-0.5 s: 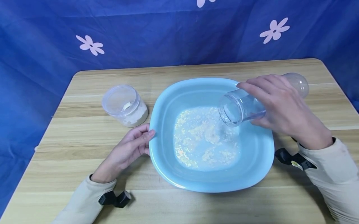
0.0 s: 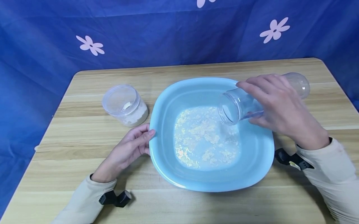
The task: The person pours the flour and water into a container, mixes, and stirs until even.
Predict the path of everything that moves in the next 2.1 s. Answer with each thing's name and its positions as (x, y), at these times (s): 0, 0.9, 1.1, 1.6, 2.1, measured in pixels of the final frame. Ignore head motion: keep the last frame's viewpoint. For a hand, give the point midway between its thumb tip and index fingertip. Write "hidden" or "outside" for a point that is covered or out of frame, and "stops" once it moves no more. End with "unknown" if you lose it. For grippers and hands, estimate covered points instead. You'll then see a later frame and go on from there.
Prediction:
tall clear plastic jar: (261, 99) (250, 94) stops
right hand: (235, 104) (223, 100) stops

